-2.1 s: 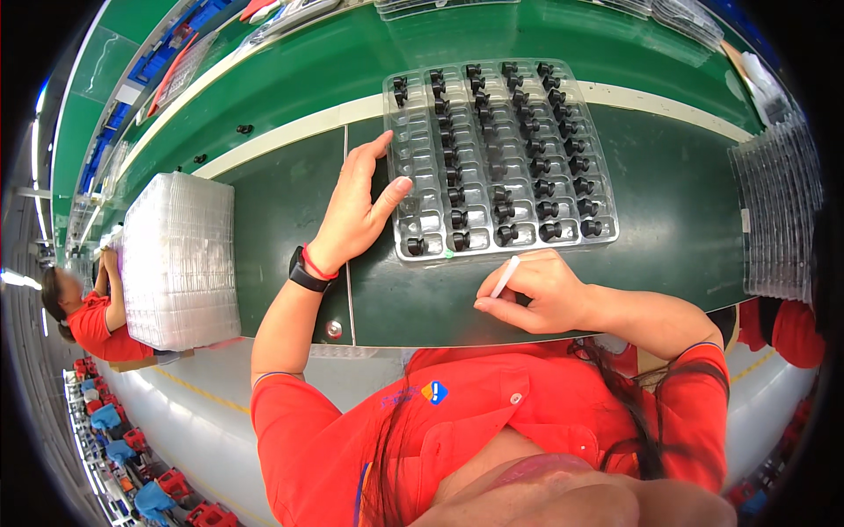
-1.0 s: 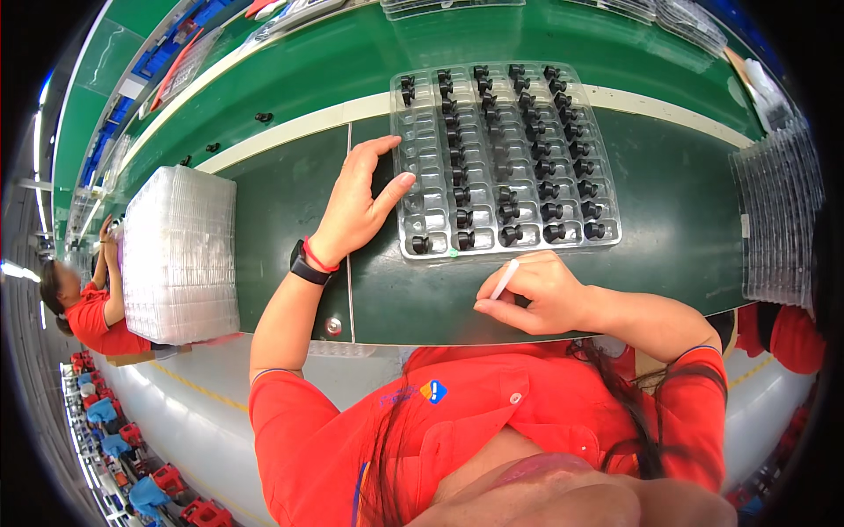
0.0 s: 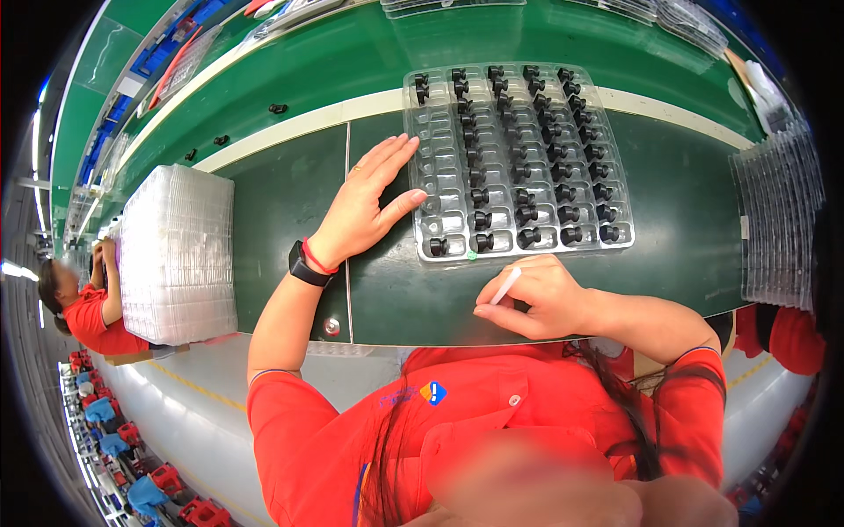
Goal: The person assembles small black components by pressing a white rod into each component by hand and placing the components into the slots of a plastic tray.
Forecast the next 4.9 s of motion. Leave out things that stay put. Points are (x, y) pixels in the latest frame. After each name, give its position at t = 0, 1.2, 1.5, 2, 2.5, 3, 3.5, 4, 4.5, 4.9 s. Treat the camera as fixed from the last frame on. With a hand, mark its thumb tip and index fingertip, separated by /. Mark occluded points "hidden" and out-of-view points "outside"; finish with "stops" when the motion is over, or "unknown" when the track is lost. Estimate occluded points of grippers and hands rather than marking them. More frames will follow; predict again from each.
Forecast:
white rod: (505, 286) (507, 281) (509, 280) (514, 282) (567, 236) (547, 237) (543, 242) (542, 241) (536, 244) (564, 255)
small black component: (278, 108) (292, 104) (315, 110) (354, 105) (479, 210) (474, 229) (475, 229) (476, 229) (478, 227) (472, 198)
left hand: (423, 199)/(419, 143) (289, 100)/(287, 94) (310, 101)/(303, 99) (354, 110)/(349, 105) (478, 217)/(472, 194) (488, 233)/(474, 215) (489, 230)/(479, 213) (489, 233)/(479, 215) (490, 229)/(477, 216) (477, 209)/(477, 182)
right hand: (483, 310)/(491, 304) (485, 308)/(490, 302) (487, 304)/(495, 300) (490, 305)/(496, 302) (528, 227)/(526, 220) (513, 236)/(517, 224) (508, 238)/(512, 228) (508, 237)/(511, 227) (501, 233)/(501, 223) (522, 242)/(528, 239)

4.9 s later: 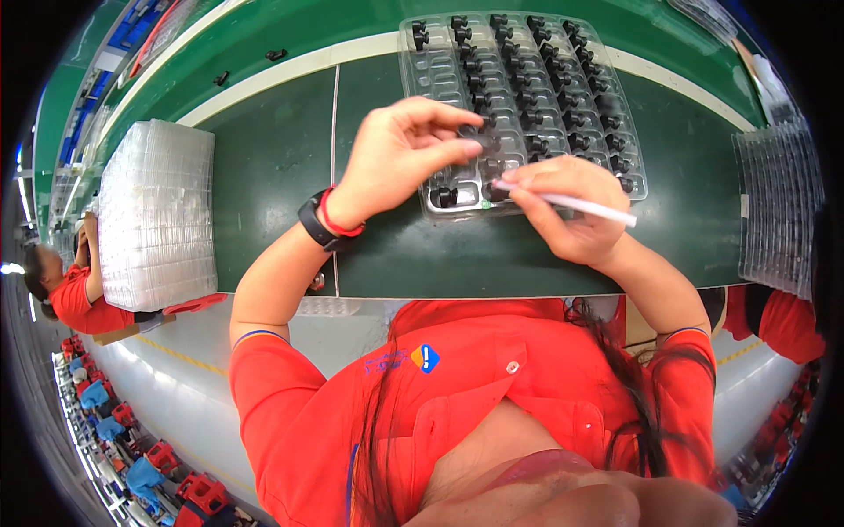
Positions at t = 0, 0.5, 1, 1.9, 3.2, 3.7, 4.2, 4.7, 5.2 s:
white rod: (567, 202) (536, 231) (535, 230) (550, 181) (564, 178) (536, 209) (540, 207) (540, 207) (560, 183)
small black component: (470, 133) (421, 53) stops
small black component: (276, 54) (276, 54) (292, 47) (480, 156) (465, 142) (426, 63) (427, 62) (427, 73) (427, 73)
small black component: (220, 78) (220, 78) (220, 78) (220, 78) (220, 78) (220, 78) (220, 78) (301, 43) (479, 151)
left hand: (472, 151)/(473, 124) (416, 63)/(421, 48) (298, 49)/(294, 38) (486, 174)/(473, 155) (471, 163)/(463, 138) (424, 80)/(431, 61) (430, 77)/(437, 59) (306, 43)/(296, 36) (481, 170)/(472, 153)
right hand: (522, 186)/(529, 182) (496, 222)/(503, 217) (495, 223)/(499, 217) (509, 177)/(508, 161) (520, 173)/(519, 166) (498, 205)/(498, 199) (499, 203)/(503, 199) (501, 202)/(502, 198) (516, 180)/(516, 159)

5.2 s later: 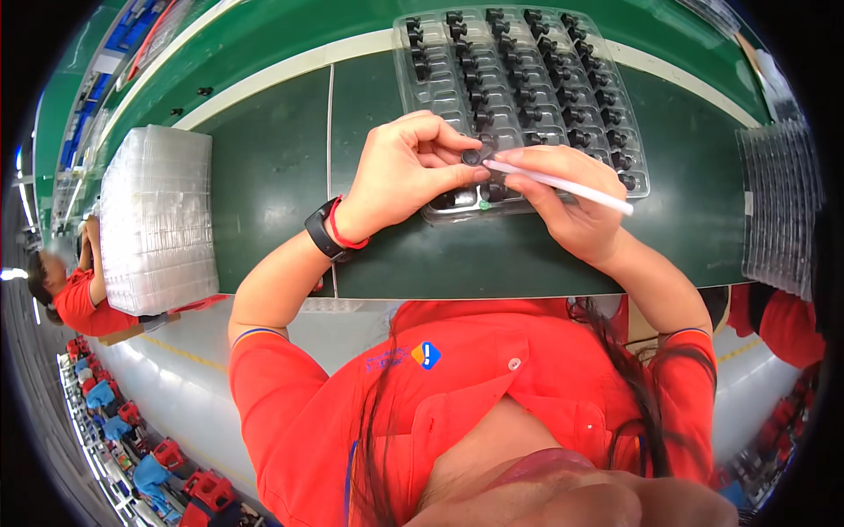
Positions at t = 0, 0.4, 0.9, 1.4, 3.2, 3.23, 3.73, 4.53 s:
white rod: (559, 184) (543, 177) (541, 177) (562, 181) (562, 169) (560, 170) (550, 173) (556, 193)
small black component: (472, 157) (472, 163) (469, 165) (448, 135) (426, 90) stops
small black component: (204, 91) (204, 91) (204, 91) (204, 91) (483, 162) (484, 164) (474, 174) (400, 89)
left hand: (479, 170)/(470, 153) (482, 174)/(471, 156) (482, 172)/(469, 157) (460, 143)/(446, 118) (485, 182)/(484, 150) (487, 181)/(481, 154) (493, 182)/(476, 165) (416, 107)/(418, 72)
right hand: (514, 181)/(513, 160) (503, 174)/(501, 159) (499, 175)/(498, 160) (515, 173)/(513, 163) (520, 166)/(515, 154) (519, 167)/(514, 155) (508, 173)/(503, 162) (511, 188)/(510, 181)

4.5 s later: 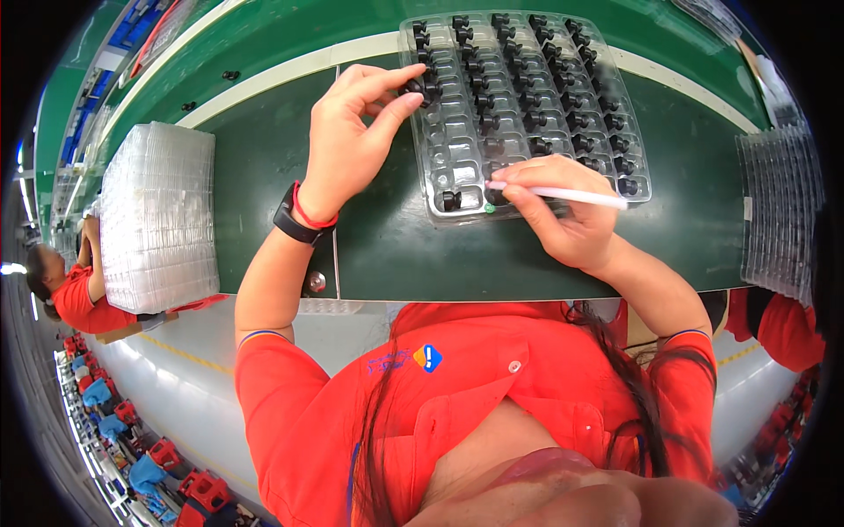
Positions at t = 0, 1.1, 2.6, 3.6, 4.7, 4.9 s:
white rod: (559, 194) (465, 180) (480, 184) (484, 214) (498, 203) (497, 203)
left hand: (421, 108)/(424, 73) (531, 218)/(506, 204) unknown
right hand: (515, 188)/(514, 182) (455, 203)/(472, 197) (465, 210)/(477, 199) (461, 222)/(466, 216) (471, 209)/(474, 203) unknown

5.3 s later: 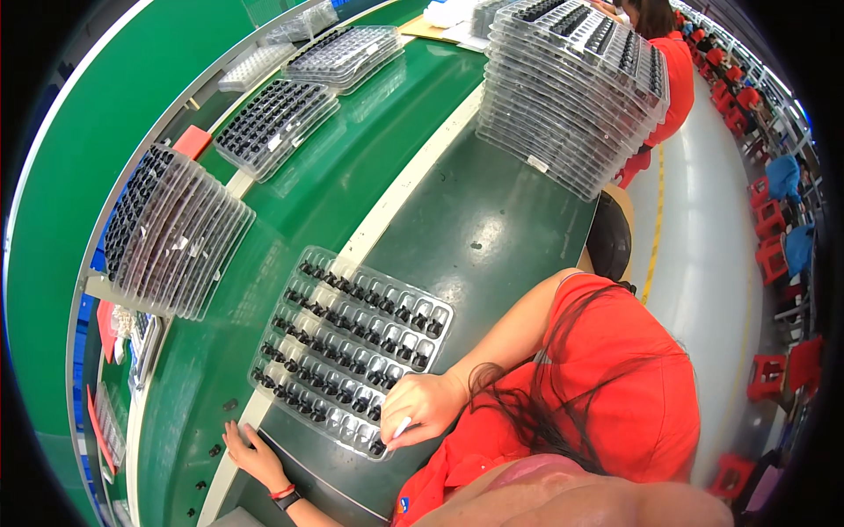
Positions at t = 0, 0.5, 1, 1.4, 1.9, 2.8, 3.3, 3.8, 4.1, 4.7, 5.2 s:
white rod: (401, 428) (411, 415) (416, 387) (414, 388) (378, 358) (375, 379) (380, 358) (390, 372) (389, 369) (387, 324) (369, 330)
small black component: (231, 404) (231, 404) (231, 404) (228, 399) (334, 419) (337, 420) (329, 420) (313, 443) (313, 432) hidden hidden
small black component: (215, 449) (215, 449) (215, 449) (215, 449) (215, 449) (215, 449) (215, 449) (215, 449) (215, 449) (220, 410) (226, 380)
left hand: (245, 428)/(231, 422) (250, 426)/(235, 415) (217, 419)/(200, 422) (239, 372)/(228, 367) (359, 400)/(347, 394) (363, 400)/(353, 401) (355, 401)/(346, 393) (335, 424)/(323, 413) (335, 412)/(323, 405) (240, 369)/(237, 368) (238, 350)/(229, 348)
right hand: (395, 446)/(395, 442) (400, 439)/(397, 436) (402, 406)/(398, 407) (399, 403)/(397, 406) (365, 377)/(355, 376) (361, 396)/(352, 393) (365, 378)/(356, 379) (376, 390)/(369, 391) (375, 387)/(369, 387) (378, 347)/(372, 348) (370, 327)/(370, 320)

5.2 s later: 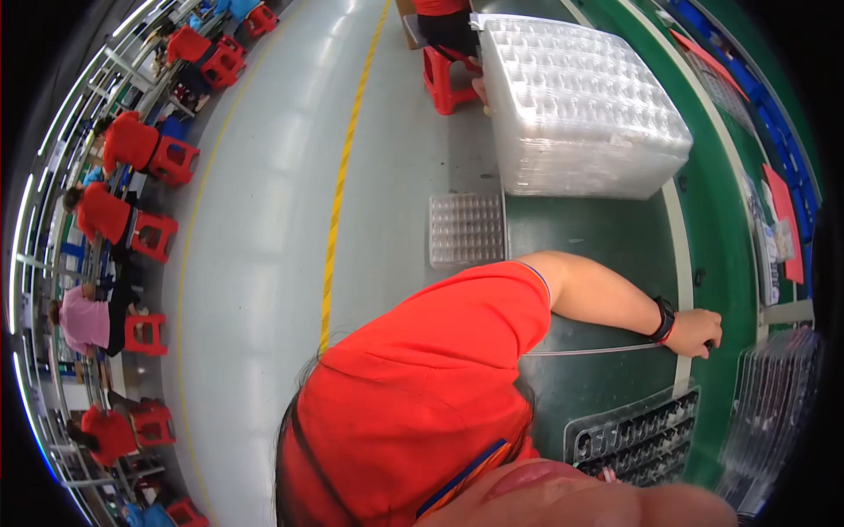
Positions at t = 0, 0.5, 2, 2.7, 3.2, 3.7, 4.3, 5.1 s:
white rod: (609, 474) (602, 507) outside outside (664, 510) (658, 499) (656, 494) (618, 510)
small black component: (709, 345) (704, 347) hidden (679, 477) (680, 464) (668, 447) (664, 447) (631, 416)
left hand: (702, 358)/(709, 351) (697, 360)/(706, 351) (700, 437)/(707, 423) (659, 483)/(674, 465) (663, 472)/(674, 455) (657, 456)/(668, 441) (654, 453)/(665, 439) (617, 419)/(633, 422)
right hand: (610, 481)/(611, 481) (601, 484)/(607, 476) outside (662, 508)/(673, 500) (668, 497)/(678, 488) (664, 475)/(671, 476) (661, 469)/(669, 469) (622, 488)/(628, 486)

